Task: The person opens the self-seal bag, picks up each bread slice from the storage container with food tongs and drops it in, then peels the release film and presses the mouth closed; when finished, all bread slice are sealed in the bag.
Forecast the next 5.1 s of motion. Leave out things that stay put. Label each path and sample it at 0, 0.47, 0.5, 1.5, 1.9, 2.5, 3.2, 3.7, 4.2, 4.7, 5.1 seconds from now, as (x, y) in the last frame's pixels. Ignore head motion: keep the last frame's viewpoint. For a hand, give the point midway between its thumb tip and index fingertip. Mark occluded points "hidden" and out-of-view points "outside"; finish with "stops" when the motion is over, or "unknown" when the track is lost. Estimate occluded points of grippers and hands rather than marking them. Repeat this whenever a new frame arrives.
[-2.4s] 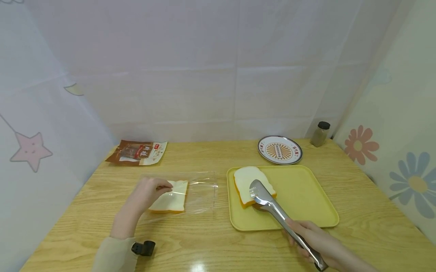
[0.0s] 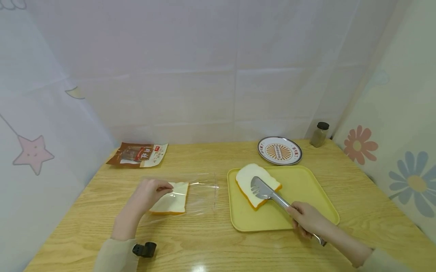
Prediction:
metal food tongs: (285, 206) (290, 204) (290, 204) (265, 201) (256, 198) (247, 195) (242, 190) (233, 192) (221, 193) (214, 193) (210, 193)
bread slice: (258, 185) (259, 186) (259, 186) (227, 194) (219, 196) (211, 196) (205, 194) (195, 195) (185, 197) (180, 196) (176, 196)
right hand: (282, 214) (287, 211) (287, 211) (264, 206) (255, 202) (247, 199) (242, 194) (232, 195) (223, 196) (215, 196) (211, 196)

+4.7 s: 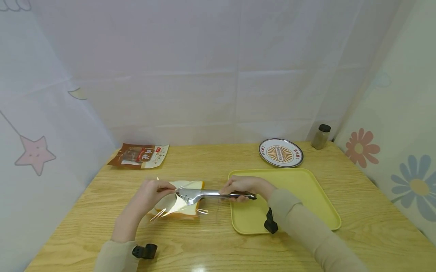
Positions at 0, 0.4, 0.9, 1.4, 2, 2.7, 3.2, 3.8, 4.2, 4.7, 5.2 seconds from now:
metal food tongs: (215, 195) (211, 195) (207, 193) (203, 193) (205, 193) (218, 188) (228, 188) (243, 188) (255, 189) (276, 192) (301, 192)
bread slice: (181, 198) (177, 197) (174, 196) (170, 195) stops
left hand: (170, 192) (170, 192) (172, 190) (171, 188) (168, 188) (164, 185) (163, 184) (164, 185) (167, 187) (169, 190) (169, 190)
right hand: (216, 198) (212, 198) (208, 197) (203, 196) (204, 195) (217, 192) (226, 190) (242, 191) (255, 194) (275, 197) (301, 199)

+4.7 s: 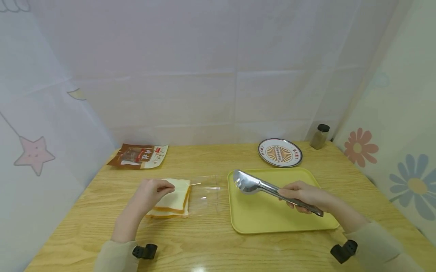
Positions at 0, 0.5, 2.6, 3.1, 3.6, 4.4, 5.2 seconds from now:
metal food tongs: (275, 191) (300, 191) hidden hidden (353, 194) stops
right hand: (274, 197) (300, 198) unknown

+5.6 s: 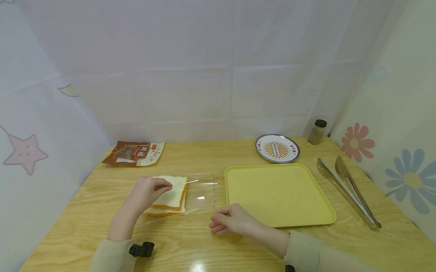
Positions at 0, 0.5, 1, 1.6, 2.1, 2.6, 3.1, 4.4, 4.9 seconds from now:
bread slice: (165, 203) (165, 203) (165, 203) (165, 203) (165, 203) (165, 203) (165, 203) (172, 201) (175, 201)
left hand: (166, 188) (167, 189) (167, 190) (169, 191) (170, 190) (177, 176) (189, 170) (186, 164) (172, 154)
right hand: (206, 216) (194, 214) (192, 211) (193, 209) (194, 207) (194, 205) (195, 205) (204, 201) (213, 184)

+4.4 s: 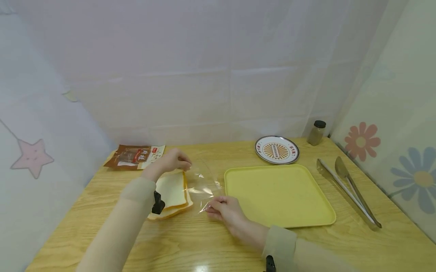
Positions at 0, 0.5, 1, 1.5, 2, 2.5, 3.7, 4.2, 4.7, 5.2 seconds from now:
bread slice: (169, 190) (171, 195) (180, 186) (185, 174) (184, 175) (183, 188) (187, 199) (189, 199) stops
bread slice: (172, 203) (175, 202) (183, 180) (186, 165) (186, 163) (183, 176) (188, 189) (189, 190) (190, 191) (193, 191)
clear self-seal bag: (183, 193) (182, 193) (186, 178) (185, 159) (185, 156) (183, 170) (187, 184) (189, 182) stops
left hand: (185, 166) (172, 156) (154, 147) (147, 138) (138, 136) (135, 153) (143, 167) (144, 163) stops
right hand: (204, 203) (213, 186) (216, 160) (212, 133) (218, 127) (214, 140) (216, 154) (216, 155) (219, 153) (221, 153)

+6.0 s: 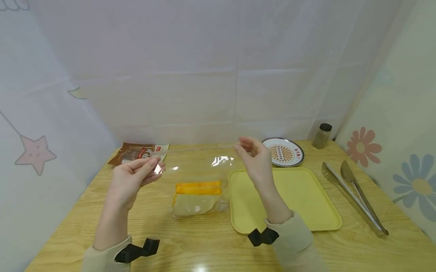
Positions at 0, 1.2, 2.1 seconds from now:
right hand: (229, 143) (152, 157) unknown

